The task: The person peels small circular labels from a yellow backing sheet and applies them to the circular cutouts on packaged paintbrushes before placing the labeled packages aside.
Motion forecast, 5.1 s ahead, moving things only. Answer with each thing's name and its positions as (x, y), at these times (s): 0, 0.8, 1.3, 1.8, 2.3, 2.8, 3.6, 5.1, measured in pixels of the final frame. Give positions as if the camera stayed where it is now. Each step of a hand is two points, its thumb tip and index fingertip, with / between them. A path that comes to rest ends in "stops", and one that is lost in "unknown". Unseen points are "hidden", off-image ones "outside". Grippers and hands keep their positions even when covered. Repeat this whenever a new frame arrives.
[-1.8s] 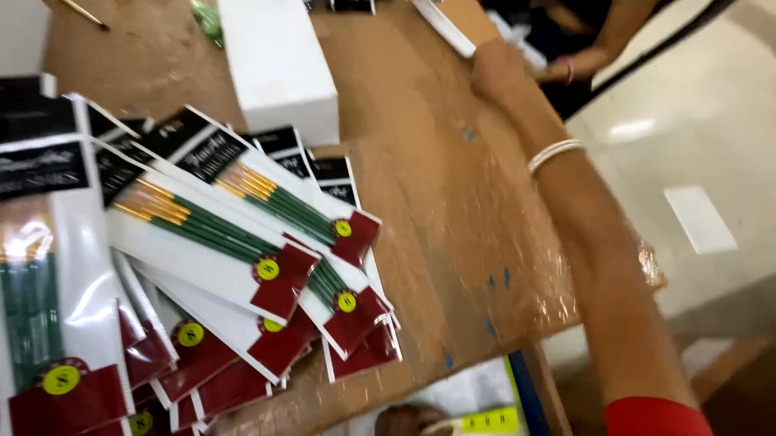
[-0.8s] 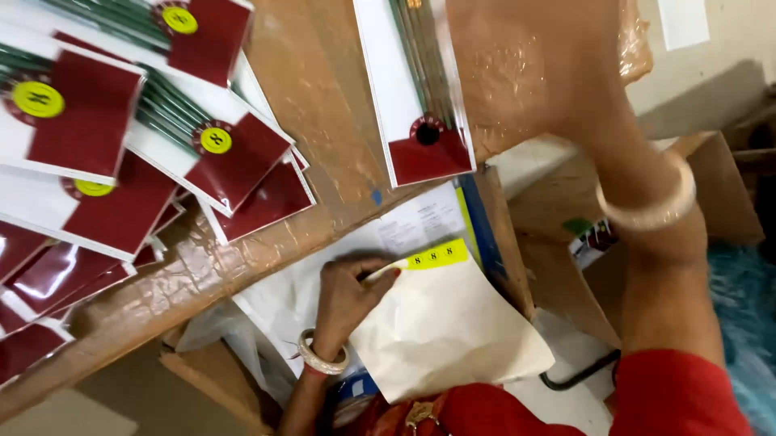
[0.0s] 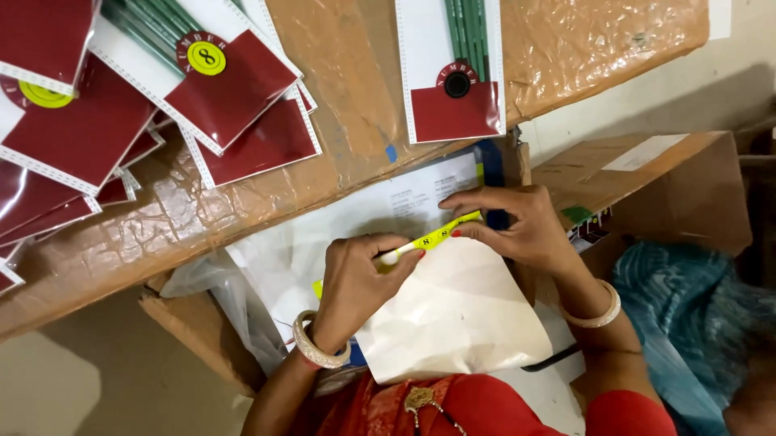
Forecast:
round yellow number 8 label: (426, 241) (416, 246) (479, 124) (457, 106) (461, 103) (461, 103) (463, 99) (450, 96)
round yellow number 8 label: (444, 233) (437, 235) (433, 236) (434, 232) (437, 235) (438, 235) (437, 238) (430, 242)
right hand: (458, 233)/(451, 204) (427, 243)/(429, 242) (496, 117)/(490, 106) (473, 102)/(467, 89) (475, 99)/(472, 81) (471, 95)/(470, 81) (475, 94)/(470, 75) (468, 153)/(458, 86)

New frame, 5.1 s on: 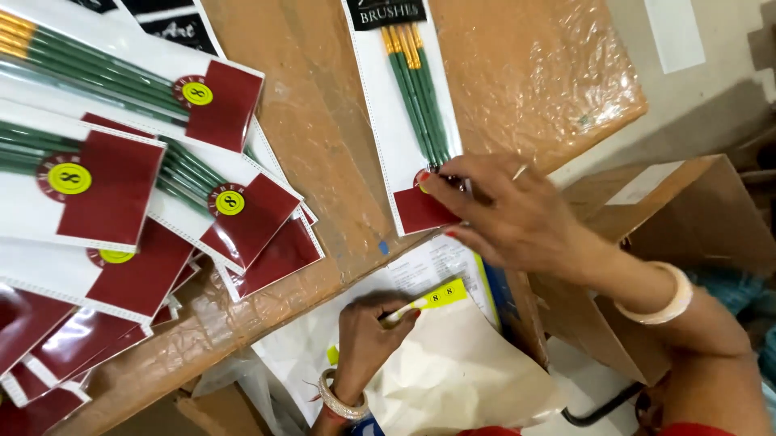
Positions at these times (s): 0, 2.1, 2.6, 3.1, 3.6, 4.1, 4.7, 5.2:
yellow sticker backing sheet: (456, 363) (431, 378) (434, 378) (410, 373) (429, 376) (430, 370) (448, 389) (449, 393)
round yellow number 8 label: (434, 298) (437, 325) (442, 327) (425, 302) (438, 303) (424, 300) (438, 317) (440, 327)
left hand: (416, 312)/(407, 304) (416, 339)/(408, 328) (420, 337)/(411, 329) (407, 325)/(400, 312) (416, 318)/(410, 306) (408, 318)/(400, 310) (432, 346)/(424, 313) (432, 339)/(427, 326)

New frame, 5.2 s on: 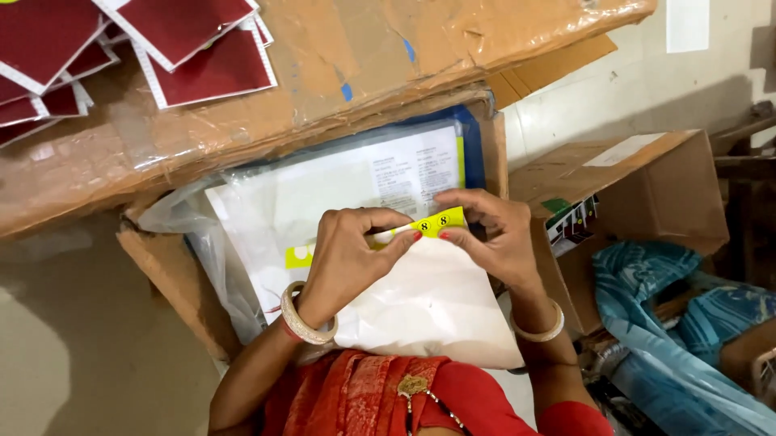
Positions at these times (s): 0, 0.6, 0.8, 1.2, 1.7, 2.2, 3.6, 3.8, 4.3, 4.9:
yellow sticker backing sheet: (421, 294) (414, 268) (406, 251) (401, 238) (414, 256) (412, 294) stops
round yellow number 8 label: (424, 225) (399, 195) (397, 211) (389, 219) (406, 212) (406, 211) (405, 210) (410, 213) stops
left hand: (413, 234)/(409, 222) (390, 206)/(386, 199) (387, 219)/(381, 210) (381, 226)/(374, 211) (396, 221)/(393, 209) (398, 217)/(392, 209) (400, 217)/(394, 206) (402, 221)/(395, 208) (399, 223)/(396, 211) (402, 226)/(399, 214)

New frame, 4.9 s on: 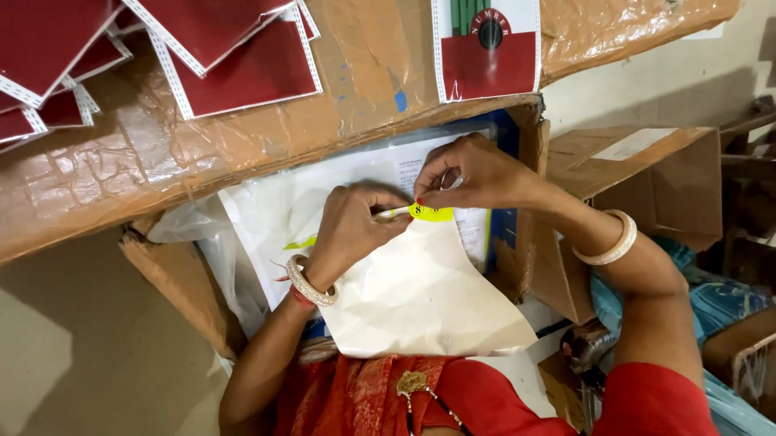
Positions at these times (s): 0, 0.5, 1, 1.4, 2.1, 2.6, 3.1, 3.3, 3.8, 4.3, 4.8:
yellow sticker backing sheet: (417, 288) (420, 281) (432, 265) (428, 264) (429, 264) (429, 266) (429, 264) (429, 266) (431, 263) (426, 280) (388, 302)
packet of green paintbrushes: (486, 12) (486, 12) (486, 12) (486, 12) (486, 12) (486, 12) (486, 12) (486, 12) (486, 12) (486, 12) outside
round yellow number 8 label: (418, 210) (494, 187) (487, 60) (483, 55) (482, 59) (482, 60) (482, 63) (483, 60) (473, 59) (473, 59) (429, 65)
left hand: (408, 219)/(405, 205) (405, 212)/(399, 203) (408, 213)/(402, 204) (407, 215)/(400, 210) (407, 215)/(400, 212) (407, 215)/(400, 212) (409, 214)/(400, 210) (407, 215)/(399, 210) (407, 214)/(400, 207) (401, 221)/(393, 213) (392, 247)/(389, 234)
right hand: (427, 204)/(422, 196) (516, 167)/(504, 157) (509, 33)/(505, 22) (503, 24)/(500, 19) (505, 25)/(501, 19) (502, 28)/(500, 22) (505, 38)/(503, 26) (502, 35)/(508, 24) (515, 24)/outside (542, 81)/outside outside

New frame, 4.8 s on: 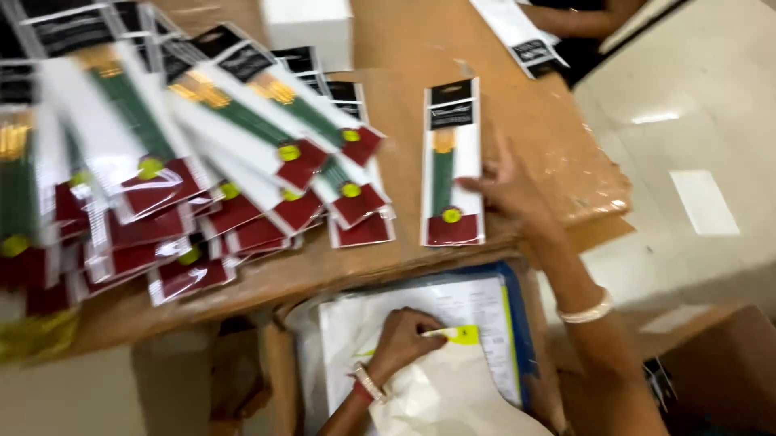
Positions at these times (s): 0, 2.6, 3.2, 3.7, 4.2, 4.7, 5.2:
yellow sticker backing sheet: (446, 390) (457, 389) (472, 367) stops
left hand: (443, 340)/(440, 332) (439, 331)/(435, 325) (447, 318)/(442, 313) (463, 317)/(456, 297) (462, 318)/(459, 311) stops
right hand: (462, 180)/(494, 127) (440, 161)/(430, 152) (484, 306)/(478, 284) (480, 305)/(478, 291) (481, 305)/(473, 284) (476, 309)/(472, 302) (473, 312)/(468, 302)

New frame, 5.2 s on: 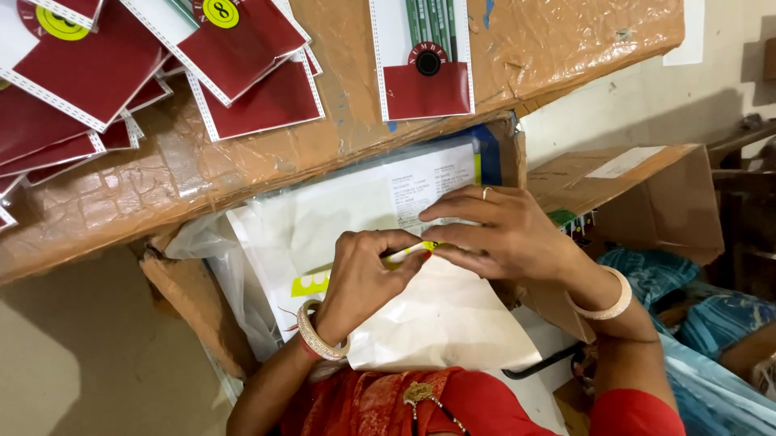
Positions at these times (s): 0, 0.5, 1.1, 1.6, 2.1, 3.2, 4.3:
right hand: (440, 250)/(436, 238) (453, 233)/(446, 224) (450, 234)/(447, 235) (446, 241)/(436, 226) (440, 246)/(436, 239) (440, 246)/(435, 239) (436, 256)/(435, 246)

